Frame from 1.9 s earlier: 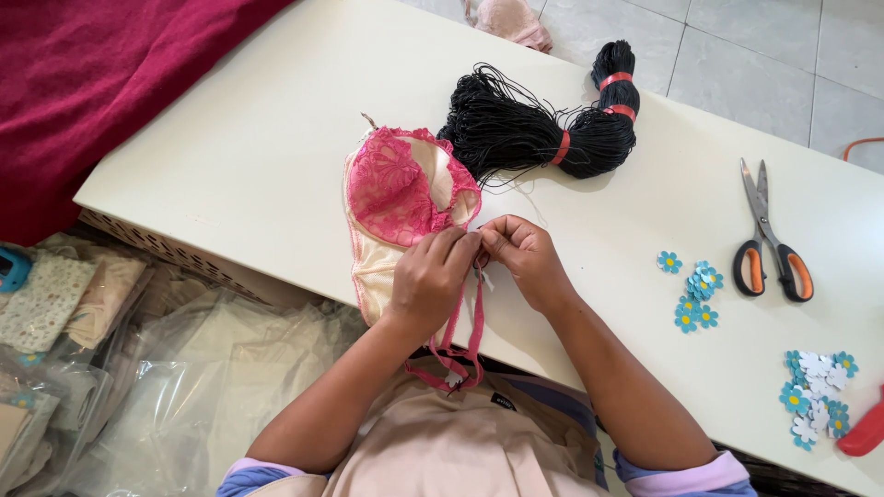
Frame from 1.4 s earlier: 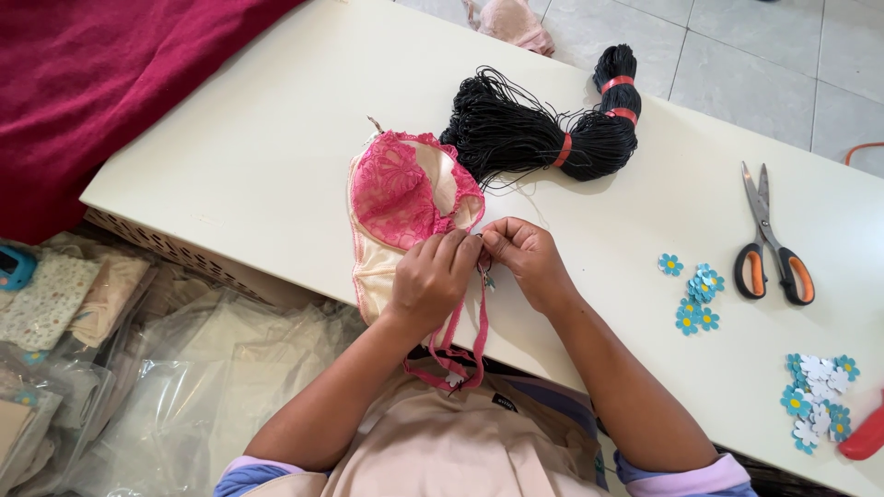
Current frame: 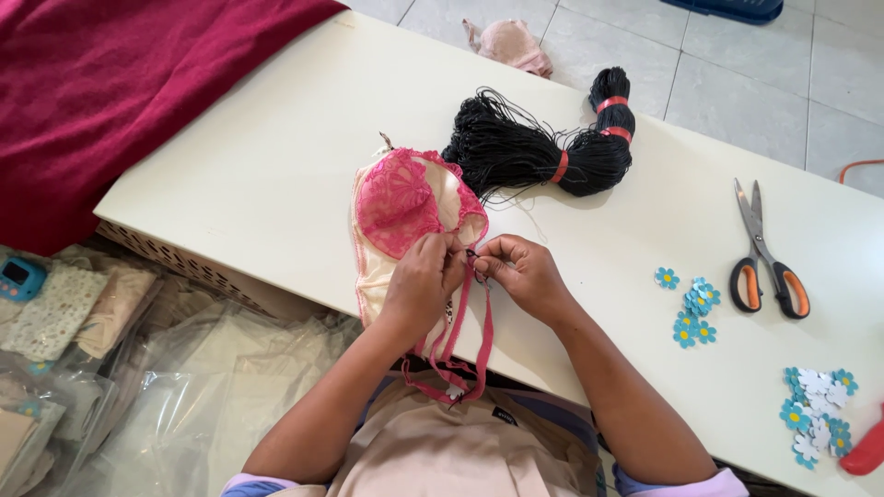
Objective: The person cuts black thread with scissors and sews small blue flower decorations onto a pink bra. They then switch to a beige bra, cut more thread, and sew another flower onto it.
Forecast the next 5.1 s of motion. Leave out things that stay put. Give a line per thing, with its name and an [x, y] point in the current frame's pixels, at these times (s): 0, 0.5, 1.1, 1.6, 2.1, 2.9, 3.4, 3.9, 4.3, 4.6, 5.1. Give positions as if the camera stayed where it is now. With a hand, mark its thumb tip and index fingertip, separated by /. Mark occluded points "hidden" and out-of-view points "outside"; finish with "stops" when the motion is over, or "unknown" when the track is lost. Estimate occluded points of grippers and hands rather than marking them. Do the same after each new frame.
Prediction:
left hand: [461, 257]/[457, 254] [488, 261]/[481, 223] [469, 262]/[465, 255] [465, 262]/[462, 253] [464, 258]/[454, 253] [472, 266]/[468, 259] [468, 264]/[456, 266] [471, 265]/[464, 254] [467, 263]/[459, 258] [467, 267]/[459, 263] [467, 263]/[457, 249]

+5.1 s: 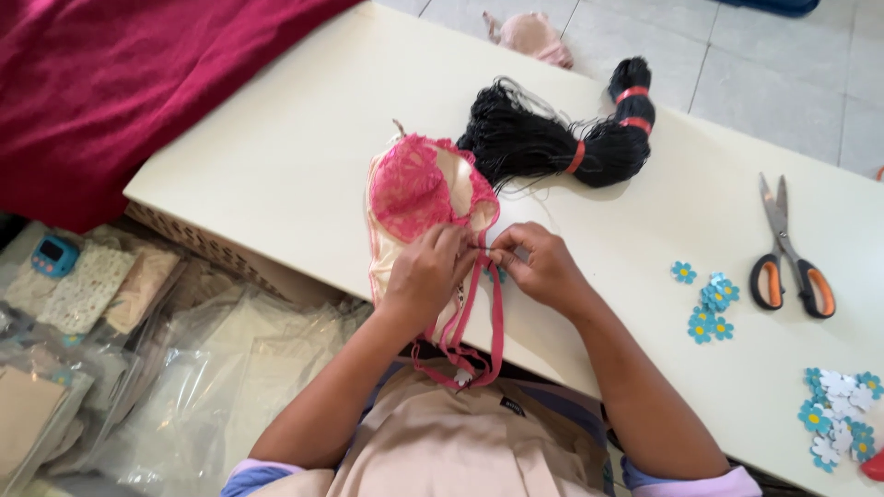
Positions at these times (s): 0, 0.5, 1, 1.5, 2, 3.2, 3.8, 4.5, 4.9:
pink lace bra: [424, 217] [423, 216] [424, 217] [424, 218] [424, 218] [420, 217] [395, 214] stops
blue flower on a black thread loop: [496, 272] [496, 270] [494, 277] [499, 276] [504, 274] [494, 270] [463, 282] [528, 223] [495, 277]
left hand: [478, 252]/[468, 237] [474, 252]/[470, 242] [477, 254]/[474, 245] [477, 257]/[470, 255] [479, 254]/[476, 243] [482, 255]/[475, 244] [444, 256]/[445, 236] [446, 259]/[443, 240] [391, 235]/[359, 206]
right hand: [490, 255]/[495, 251] [492, 252]/[492, 253] [485, 255]/[484, 252] [492, 253]/[489, 258] [501, 251]/[497, 254] [492, 255]/[490, 251] [488, 289]/[488, 265] [541, 225]/[532, 214] [543, 215]/[538, 198]

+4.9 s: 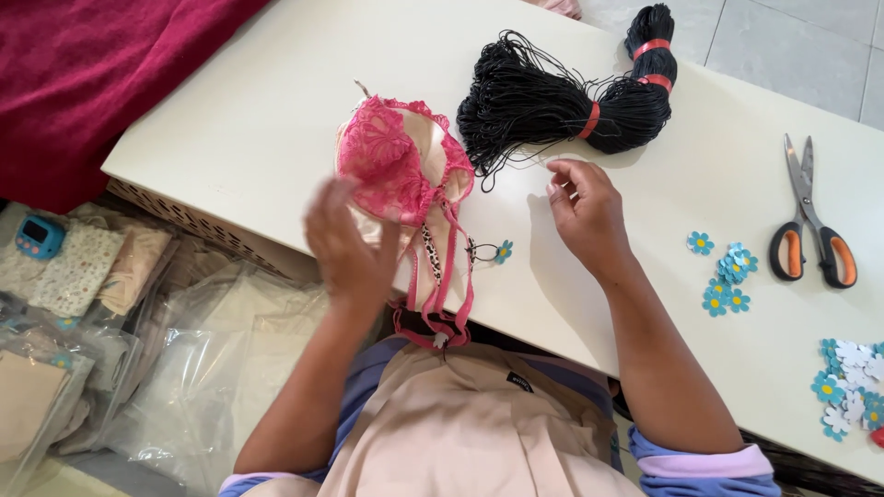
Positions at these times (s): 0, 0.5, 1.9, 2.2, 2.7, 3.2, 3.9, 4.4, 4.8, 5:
pink lace bra: [402, 186] [439, 202] outside outside outside outside hidden hidden hidden hidden
cream lace bra: hidden hidden hidden hidden hidden outside outside outside [805, 488] [786, 428]
bundle of black thread with red ties: [583, 115] [583, 115] [564, 129] [567, 126] [558, 122] [591, 124] stops
left hand: [392, 210]/[357, 179] [436, 224]/[382, 173] [505, 26]/outside [509, 142]/[510, 103] [501, 124]/[508, 103] [573, 177]/[570, 156] [798, 432]/[798, 443] [764, 460]/[777, 466] outside/[745, 441] [677, 470]/[707, 374]
right hand: [554, 185]/[549, 166] [480, 239]/[490, 190] [550, 178]/[554, 171] [581, 159]/[581, 151] [530, 223]/[529, 196] outside outside outside [855, 470]/[831, 436] outside

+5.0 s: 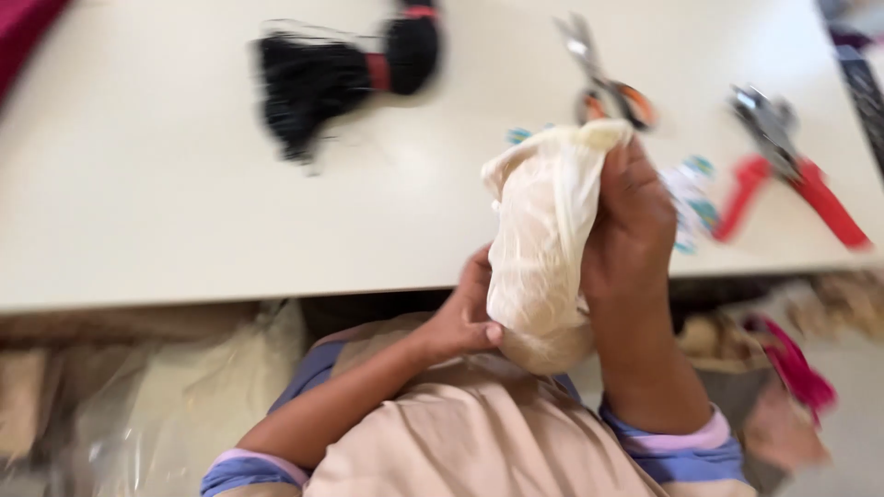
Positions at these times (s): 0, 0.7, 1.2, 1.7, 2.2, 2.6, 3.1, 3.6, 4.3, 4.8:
cream lace bra: [543, 248] [324, 219] [354, 222] [327, 260] [323, 278] [309, 304] [278, 319] [271, 286] [284, 272] [260, 269]
left hand: [504, 339]/[506, 236] [307, 236]/[270, 214] [349, 261]/[326, 253] [286, 250]/[299, 233] [302, 283]/[284, 301] [334, 310]/[309, 290] [169, 301]/[149, 315] [131, 268]/[124, 275] [190, 297]/[173, 289] [330, 335]/[341, 312]
right hand: [615, 151]/[590, 127] [330, 123]/[359, 90] [376, 133]/[374, 119] [379, 201]/[378, 165] [371, 225]/[375, 218] [303, 311]/[303, 297] [400, 301]/[410, 287] [369, 196]/[385, 180] [381, 164]/[386, 138] [367, 126]/[369, 111]

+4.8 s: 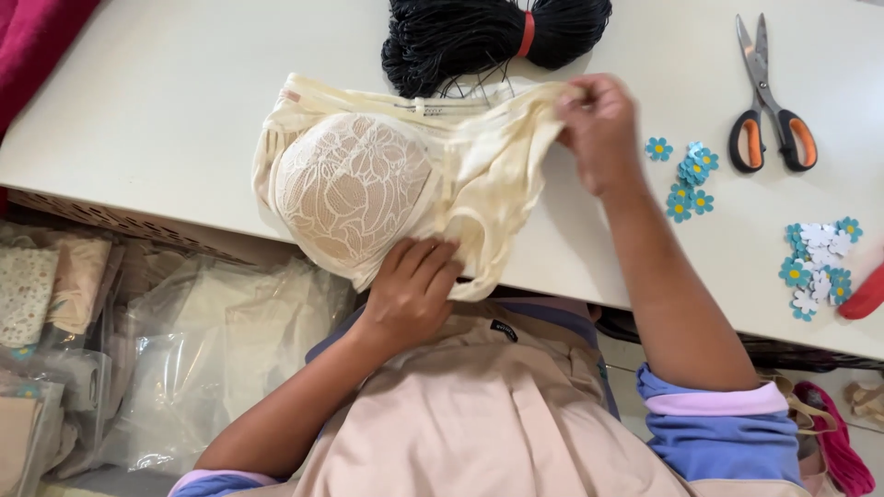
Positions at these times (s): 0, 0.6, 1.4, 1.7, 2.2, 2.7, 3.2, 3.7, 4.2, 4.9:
cream lace bra: [401, 186] [318, 137] [285, 139] stops
bundle of black thread with red ties: [519, 32] [526, 31] [564, 73] [565, 78] [562, 76] [562, 74] [563, 73] [555, 77] [549, 89] [528, 74]
left hand: [440, 281]/[458, 265] [328, 196]/[333, 184] [405, 92]/[405, 32] outside/[464, 11] [453, 7]/[476, 45] [468, 61]/[468, 49] [414, 2]/outside [433, 24]/outside [431, 1]/outside [440, 6]/outside
right hand: [559, 101]/[569, 87] [537, 74]/[559, 13] [567, 94]/[586, 63] [579, 91]/[590, 73] [577, 94]/[589, 70] [577, 93]/[588, 67] [573, 93]/[585, 69] [559, 92]/[578, 70] [564, 103]/[570, 83] [498, 76]/[498, 62]

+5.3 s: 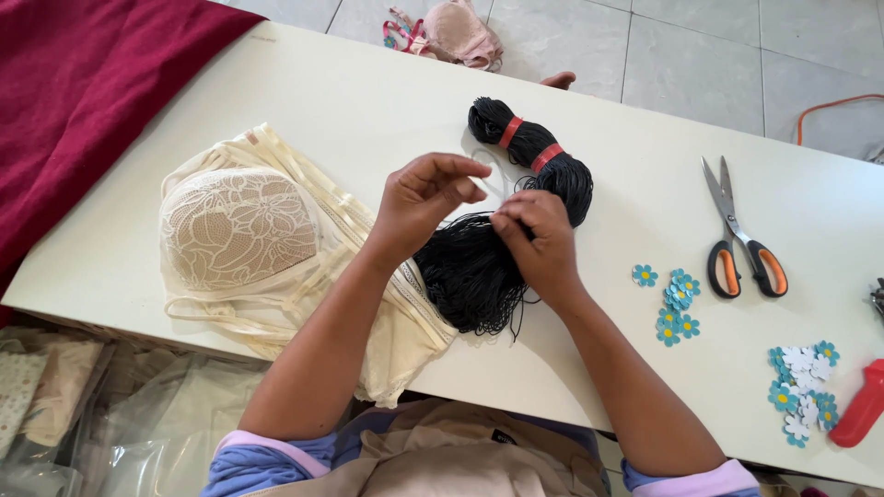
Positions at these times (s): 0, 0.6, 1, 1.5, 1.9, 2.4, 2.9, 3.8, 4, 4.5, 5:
bundle of black thread with red ties: [528, 218] [545, 224] [539, 224] [539, 224] [543, 224] [541, 227] [538, 236] [544, 229] [541, 226] [540, 231] [532, 232]
scissors with black and orange handles: [735, 232] [735, 232] [735, 232] [735, 232] [735, 232] [735, 234] [742, 233] [626, 250] [628, 254] [645, 203] [596, 169]
left hand: [473, 181]/[476, 164] [492, 235]/[493, 233] [479, 220]/[495, 198] [501, 209]/[499, 204] [504, 198]/[503, 198] [481, 191]/[484, 197] [503, 260]/[492, 258] [484, 197]/[486, 201] [475, 183]/[477, 188] [504, 311]/[521, 306] [488, 202]/[494, 181]
right hand: [496, 215]/[497, 217] [560, 185]/[556, 187] [554, 176]/[554, 181] [475, 201]/[473, 194] [746, 255]/[769, 255] [721, 264]/[752, 269] [714, 275]/[700, 271] [583, 309]/[586, 272] [590, 322]/[584, 273] [645, 285]/[595, 218] [591, 205]/[547, 196]

